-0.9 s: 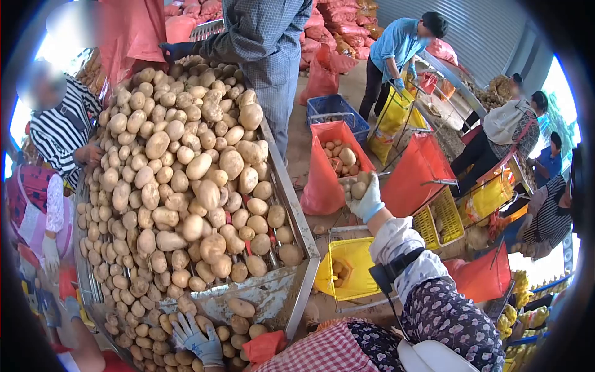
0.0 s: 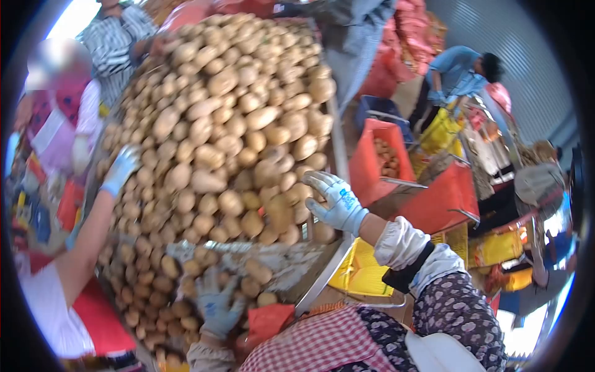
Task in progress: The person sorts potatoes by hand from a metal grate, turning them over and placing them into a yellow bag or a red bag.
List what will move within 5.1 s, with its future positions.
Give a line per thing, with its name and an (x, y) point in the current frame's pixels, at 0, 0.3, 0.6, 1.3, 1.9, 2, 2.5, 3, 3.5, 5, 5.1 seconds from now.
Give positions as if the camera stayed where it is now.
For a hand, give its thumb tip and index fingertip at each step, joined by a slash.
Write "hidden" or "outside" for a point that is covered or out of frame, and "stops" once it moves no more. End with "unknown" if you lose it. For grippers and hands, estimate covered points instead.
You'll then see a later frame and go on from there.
large yellowish potato: hidden hidden hidden (237, 263) (261, 260) (270, 260) (300, 277) hidden hidden hidden hidden
smooth oval potato: hidden hidden (272, 201) (272, 201) (272, 201) (272, 201) (272, 201) (272, 201) hidden (263, 205) (282, 223)
left hand: (242, 298)/(232, 275) (197, 318)/(177, 301) (225, 319)/(207, 294) (226, 292)/(210, 272) (193, 280)/(172, 267) (218, 296)/(198, 278) (232, 289)/(216, 269) (228, 287)/(207, 264) (204, 286)/(183, 272) (210, 291)/(191, 273) (208, 288)/(190, 270)
right hand: (308, 203)/(304, 178) (253, 235)/(253, 204) (239, 289)/(219, 272) (241, 269)/(234, 243) (264, 281)/(266, 246) (278, 268)/(272, 248) (306, 269)/(295, 266) (334, 158)/(331, 151) (235, 218)/(235, 187) (273, 194)/(275, 197) (259, 196)/(252, 208)

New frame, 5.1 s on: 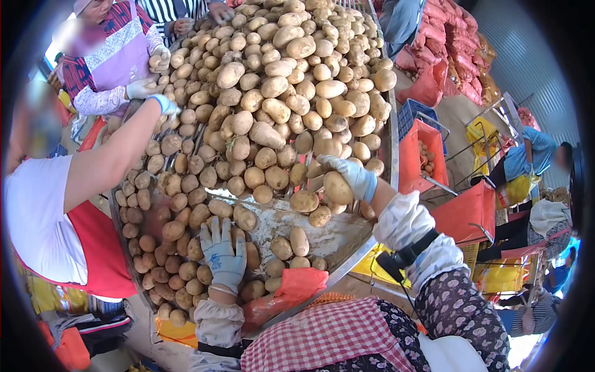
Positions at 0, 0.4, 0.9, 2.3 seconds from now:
smooth oval potato: (337, 188) (322, 194) (331, 196) hidden
left hand: (244, 241)/(230, 218) (310, 221)/(298, 198) (276, 200)/(299, 192) (260, 209)/(251, 187)
right hand: (325, 155)/(312, 166) (356, 168)/(320, 172) (352, 185)/(333, 183) (336, 171)/(325, 153)

